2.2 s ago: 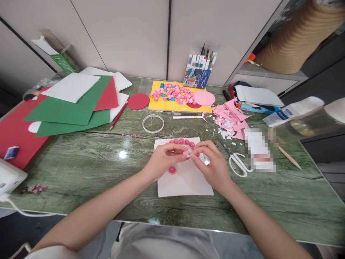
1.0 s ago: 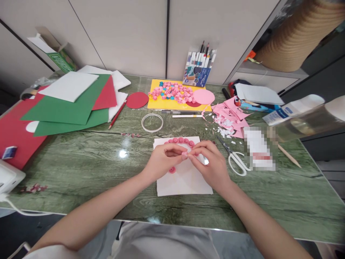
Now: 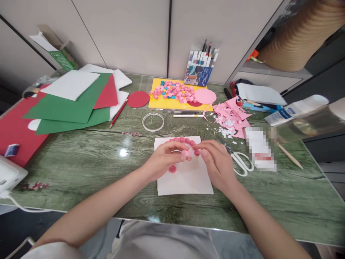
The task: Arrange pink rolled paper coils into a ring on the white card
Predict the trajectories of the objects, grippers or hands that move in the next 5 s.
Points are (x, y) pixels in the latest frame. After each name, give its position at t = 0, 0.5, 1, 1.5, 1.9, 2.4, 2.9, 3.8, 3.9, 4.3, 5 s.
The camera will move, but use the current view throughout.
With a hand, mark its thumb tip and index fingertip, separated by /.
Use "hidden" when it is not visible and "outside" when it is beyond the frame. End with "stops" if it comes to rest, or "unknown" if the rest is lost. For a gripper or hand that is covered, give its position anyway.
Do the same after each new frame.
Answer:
pink rolled paper coil: (186, 153) (187, 163) (186, 161) (185, 155) (188, 153) (187, 155) stops
left hand: (189, 157)/(188, 151) (191, 167)/(191, 151) (190, 165)/(188, 154) (190, 158)/(189, 153) (189, 158)/(191, 151) (188, 159)/(191, 153) (186, 158)/(190, 154) (187, 159)/(190, 155) (187, 159)/(190, 154) (186, 158)/(190, 154) (189, 157)/(190, 155)
right hand: (202, 151)/(194, 149) (200, 151)/(194, 151) (200, 151)/(194, 152) (199, 151)/(194, 151) (195, 157)/(195, 153) (193, 159)/(190, 156) stops

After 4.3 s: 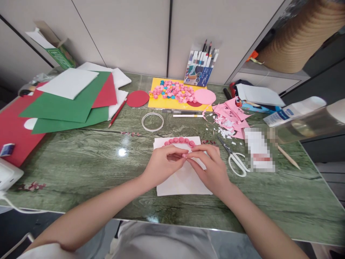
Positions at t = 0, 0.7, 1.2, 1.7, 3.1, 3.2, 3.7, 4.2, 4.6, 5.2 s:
pink rolled paper coil: (185, 155) (185, 155) (185, 155) (184, 152) (194, 165) (194, 167) (196, 162) (198, 159) stops
left hand: (186, 159)/(190, 155) (189, 158)/(189, 155) (189, 159)/(189, 156) (186, 156)/(186, 149) (186, 172)/(197, 170) (187, 175)/(198, 175) (194, 190)/(201, 187) (187, 166)/(191, 159) (189, 169)/(194, 159) (188, 169)/(194, 159)
right hand: (192, 158)/(188, 156) (192, 158)/(189, 156) (192, 158)/(190, 156) (225, 143)/(223, 141) (198, 161)/(198, 165) (199, 163)/(199, 167) (206, 177)/(207, 180) (200, 159)/(205, 164) stops

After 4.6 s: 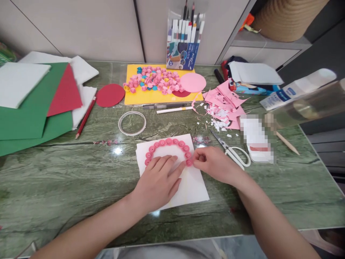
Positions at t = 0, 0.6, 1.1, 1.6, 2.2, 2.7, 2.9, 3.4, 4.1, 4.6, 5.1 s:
thin white tape roll: (132, 123) (132, 123) (132, 123) (132, 123) (132, 123) (132, 123) (132, 123) (132, 123) (132, 124) (131, 121) (157, 142)
left hand: (179, 178)/(185, 165) (179, 178)/(185, 164) (180, 178)/(185, 163) (183, 179)/(187, 162) (186, 181)/(190, 162) (180, 181)/(190, 163) (178, 182)/(190, 164) (155, 161)/(166, 137) (131, 140)/(135, 131) (136, 137)/(137, 136) (167, 167)/(168, 165)
right hand: (193, 162)/(198, 168) (193, 161)/(196, 166) (193, 160)/(195, 166) (193, 159)/(194, 166) (200, 155)/(202, 160) (210, 147)/(210, 153) (211, 146)/(210, 150) (188, 166)/(198, 161) (187, 167)/(197, 160) (191, 150)/(197, 157) (185, 167)/(173, 154)

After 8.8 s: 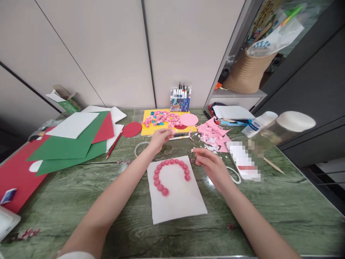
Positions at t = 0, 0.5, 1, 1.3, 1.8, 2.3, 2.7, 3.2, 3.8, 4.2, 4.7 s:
pink rolled paper coil: (172, 132) (174, 169) (174, 171) (174, 172) (174, 172) (175, 172) (174, 172) (174, 172) (173, 173) (173, 175) (175, 177)
left hand: (173, 131)/(174, 131) (175, 171)/(175, 167) (175, 173)/(175, 168) (175, 173)/(176, 168) (175, 173)/(176, 168) (175, 173)/(176, 169) (174, 172)/(175, 168) (174, 172)/(175, 168) (174, 174)/(172, 171) (175, 177)/(173, 170) (176, 178)/(173, 173)
right hand: (197, 157)/(194, 151) (184, 170)/(182, 170) (181, 173)/(177, 172) (181, 173)/(177, 172) (180, 174)/(177, 172) (180, 174)/(177, 173) (181, 174)/(177, 173) (181, 174)/(175, 171) (182, 178)/(173, 175) (183, 178)/(176, 176) (183, 179)/(178, 177)

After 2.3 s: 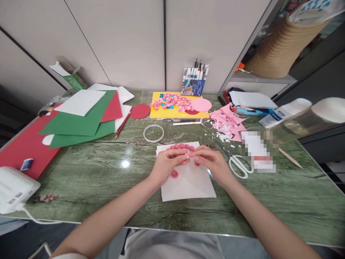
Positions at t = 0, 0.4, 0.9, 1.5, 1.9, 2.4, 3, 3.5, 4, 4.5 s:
pink rolled paper coil: (188, 155) (187, 155) (187, 155) (185, 155) (186, 158) (187, 159) (188, 160) (186, 160) (180, 167) (180, 153)
left hand: (187, 156)/(188, 152) (187, 155)/(187, 151) (187, 155)/(187, 152) (187, 157)/(184, 154) (188, 160)/(185, 153) (190, 161)/(186, 156) (191, 163)/(187, 158) (189, 161)/(184, 154) (184, 170)/(178, 158) (182, 154)/(177, 149)
right hand: (194, 158)/(189, 157) (194, 158)/(189, 156) (194, 157)/(188, 155) (194, 161)/(186, 157) (195, 162)/(189, 159) (196, 162)/(191, 160) (201, 156)/(197, 154) (201, 154)/(198, 153) (208, 150)/(204, 148) (207, 151)/(203, 149)

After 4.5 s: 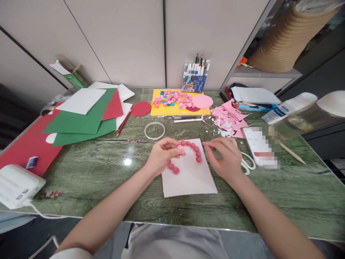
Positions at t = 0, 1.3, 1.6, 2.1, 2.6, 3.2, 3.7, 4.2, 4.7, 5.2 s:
pink rolled paper coil: (181, 150) (193, 157) (192, 154) (190, 155) (189, 155) (188, 154) (189, 155) (188, 153) stops
left hand: (183, 150)/(178, 146) (193, 161)/(190, 157) (193, 160)/(189, 153) (191, 159)/(190, 155) (192, 158)/(189, 156) (190, 157)/(187, 154) (191, 158)/(188, 155) (190, 156)/(186, 154) stops
right hand: (208, 147)/(204, 146) (198, 156)/(196, 153) (198, 158)/(202, 158) (194, 160)/(194, 160) (199, 158)/(205, 162) (200, 158)/(209, 161) (201, 158)/(209, 162) (200, 159)/(206, 163) stops

